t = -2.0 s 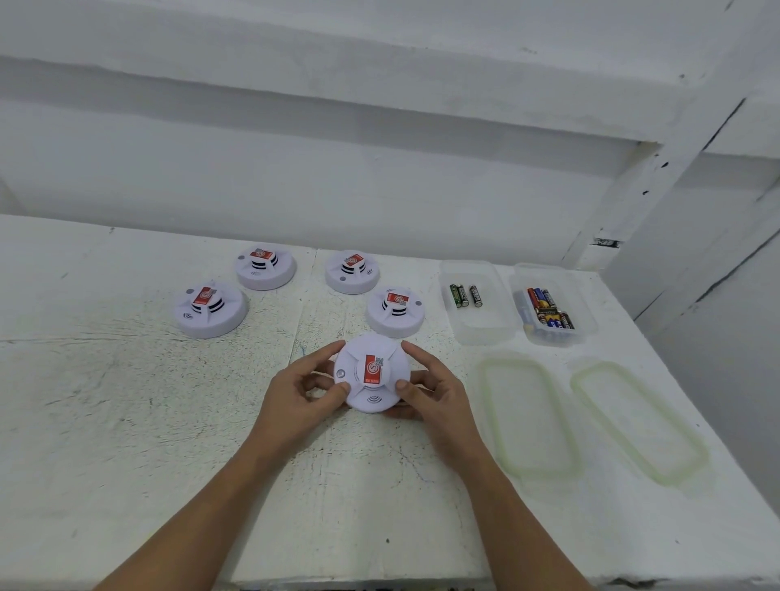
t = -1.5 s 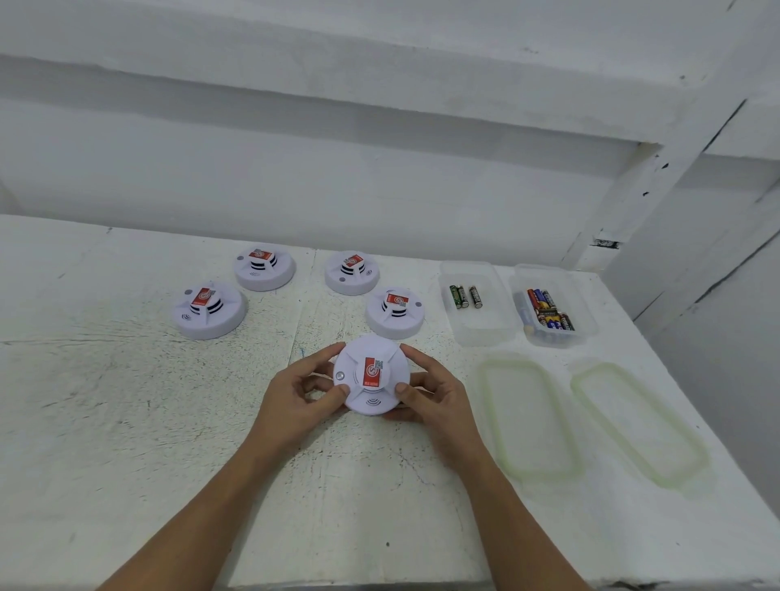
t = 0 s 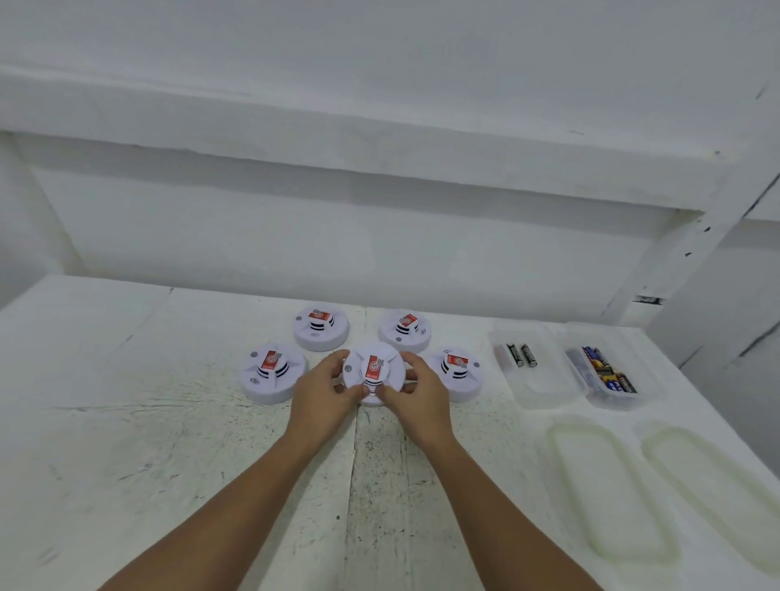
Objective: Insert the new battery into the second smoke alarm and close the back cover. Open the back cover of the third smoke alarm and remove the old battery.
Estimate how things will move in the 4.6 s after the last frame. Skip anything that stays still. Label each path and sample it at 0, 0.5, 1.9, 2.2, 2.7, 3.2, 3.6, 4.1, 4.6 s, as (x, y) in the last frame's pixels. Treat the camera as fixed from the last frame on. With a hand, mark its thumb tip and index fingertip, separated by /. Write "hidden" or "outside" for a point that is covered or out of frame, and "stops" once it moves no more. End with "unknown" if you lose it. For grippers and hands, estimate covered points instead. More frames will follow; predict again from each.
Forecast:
white round smoke alarm: (273, 373) (273, 373) (322, 380) (417, 428) (455, 465) stops
left hand: (369, 386)/(358, 353) (364, 379)/(356, 365) (284, 363)/(278, 380) (394, 430)/(390, 416) (450, 504)/(438, 454) (482, 535)/(455, 420) (474, 513)/(447, 429) (478, 516)/(452, 422) (477, 518)/(451, 425)
right hand: (375, 384)/(388, 355) (380, 380)/(392, 371) (350, 360)/(353, 372) (447, 414)/(453, 423) (482, 477)/(484, 472) (473, 489)/(456, 468) (461, 485)/(470, 465) (459, 478)/(449, 427) (463, 484)/(463, 465)

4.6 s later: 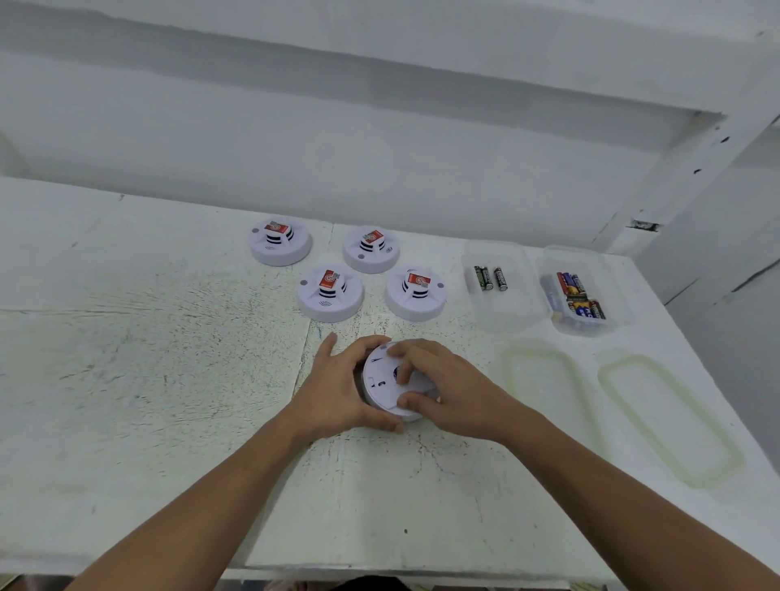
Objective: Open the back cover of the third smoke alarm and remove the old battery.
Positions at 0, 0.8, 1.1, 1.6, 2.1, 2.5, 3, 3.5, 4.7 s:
white plastic back cover: (400, 378) (436, 351) (456, 348) stops
black AA battery: hidden (389, 381) (389, 381) (389, 381) (388, 382) (387, 381) (385, 372) (476, 258) (504, 278)
right hand: (399, 396)/(402, 379) (415, 349)/(435, 333) (452, 354)/(457, 327) (446, 343)/(448, 330) (391, 355)/(381, 359) (384, 348)/(380, 356) (382, 366)/(388, 356) (476, 258)/(480, 246) (518, 251)/(511, 257)

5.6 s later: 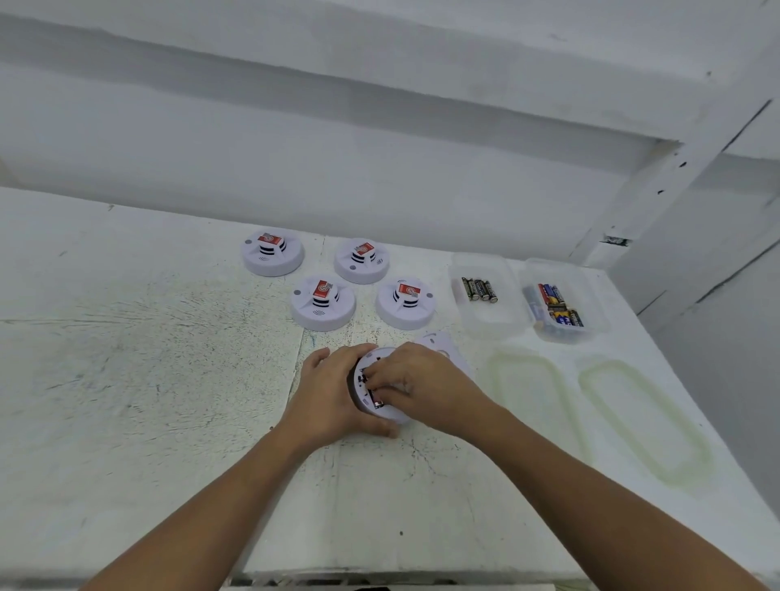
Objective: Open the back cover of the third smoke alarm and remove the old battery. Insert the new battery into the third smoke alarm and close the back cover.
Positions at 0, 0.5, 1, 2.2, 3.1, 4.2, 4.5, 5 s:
black AA battery: (372, 388) (370, 387) (375, 386) (483, 275) (478, 283) stops
right hand: (378, 388)/(367, 391) (386, 389)/(393, 398) (396, 399)/(381, 400) (485, 277)/(483, 280) (490, 282)/(484, 292) (568, 303)/(559, 302) (564, 306)/(563, 302) (558, 311)/(564, 307)

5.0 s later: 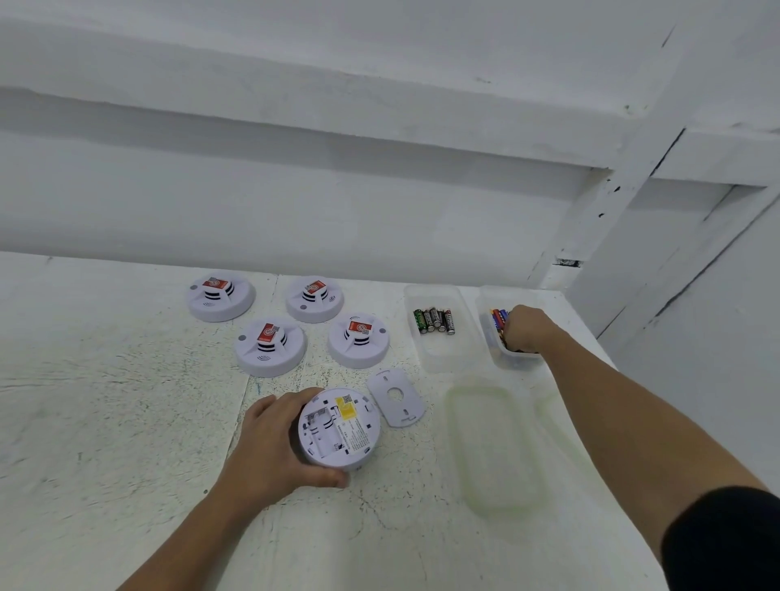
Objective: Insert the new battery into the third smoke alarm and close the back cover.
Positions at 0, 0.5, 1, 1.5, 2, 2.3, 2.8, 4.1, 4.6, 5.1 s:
black and silver AA battery: hidden (494, 302) (354, 388) (328, 423) (319, 439) (321, 441) (319, 436) (326, 435) stops
left hand: (356, 487)/(334, 399) (353, 487)/(330, 390) (350, 485)/(330, 393) (341, 485)/(333, 396) (325, 475)/(330, 401) (326, 475)/(327, 390) (326, 468)/(321, 387) (336, 478)/(327, 384) (340, 474)/(332, 389) (341, 472)/(329, 385)
right hand: (513, 337)/(517, 333) (503, 294)/(509, 292) (361, 371)/(359, 374) (322, 427)/(324, 420) (324, 452)/(318, 431) (327, 449)/(317, 439) (326, 448)/(316, 431) (441, 311)/(426, 317) (521, 327)/(521, 322) (516, 328)/(515, 328)

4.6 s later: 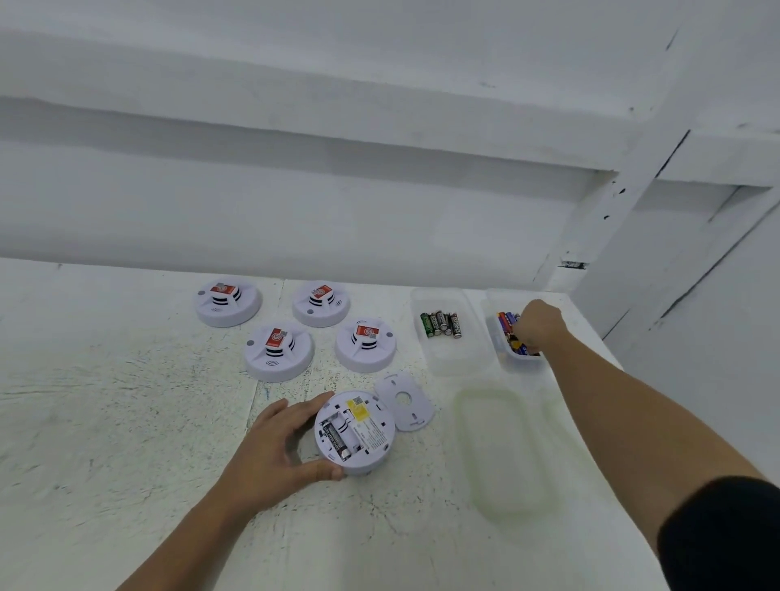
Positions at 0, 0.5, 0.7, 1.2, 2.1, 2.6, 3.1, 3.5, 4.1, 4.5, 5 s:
black and red AA battery: hidden hidden hidden (511, 325) (346, 404) (337, 429) (338, 432) (339, 437) stops
left hand: (352, 480)/(342, 394) (352, 478)/(338, 390) (351, 476)/(338, 389) (354, 482)/(340, 391) (359, 486)/(344, 385) (366, 477)/(345, 388) (366, 474)/(340, 390) (364, 474)/(339, 392) (365, 473)/(338, 391) (367, 474)/(337, 393) (367, 483)/(342, 392)
right hand: (528, 330)/(528, 325) (522, 331)/(522, 331) (519, 327)/(520, 327) (516, 320)/(521, 318) (342, 399)/(350, 389) (336, 421)/(338, 410) (333, 431)/(340, 418) (337, 416)/(338, 416) (337, 415)/(349, 388) stops

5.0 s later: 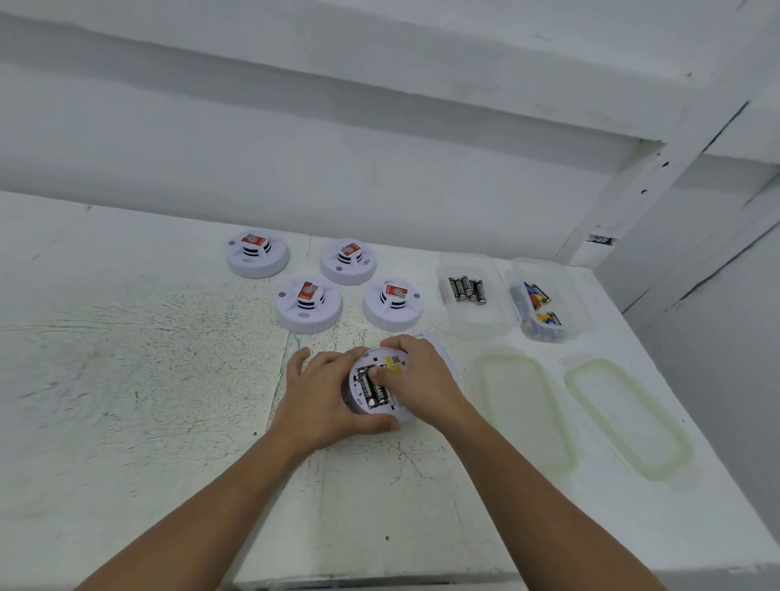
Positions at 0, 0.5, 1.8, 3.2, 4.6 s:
white round smoke alarm: (381, 386) (379, 398) (376, 399) (375, 397) (386, 362)
white plastic back cover: (439, 352) (425, 356) (376, 394) (375, 391) hidden
left hand: (404, 427)/(375, 345) (389, 438)/(372, 355) (383, 451)/(368, 361) (382, 445)/(369, 361) (362, 377)/(363, 360)
right hand: (367, 367)/(379, 344) (410, 366)/(430, 364) (390, 411)/(385, 395) (372, 407)/(354, 387) (408, 373)/(399, 342)

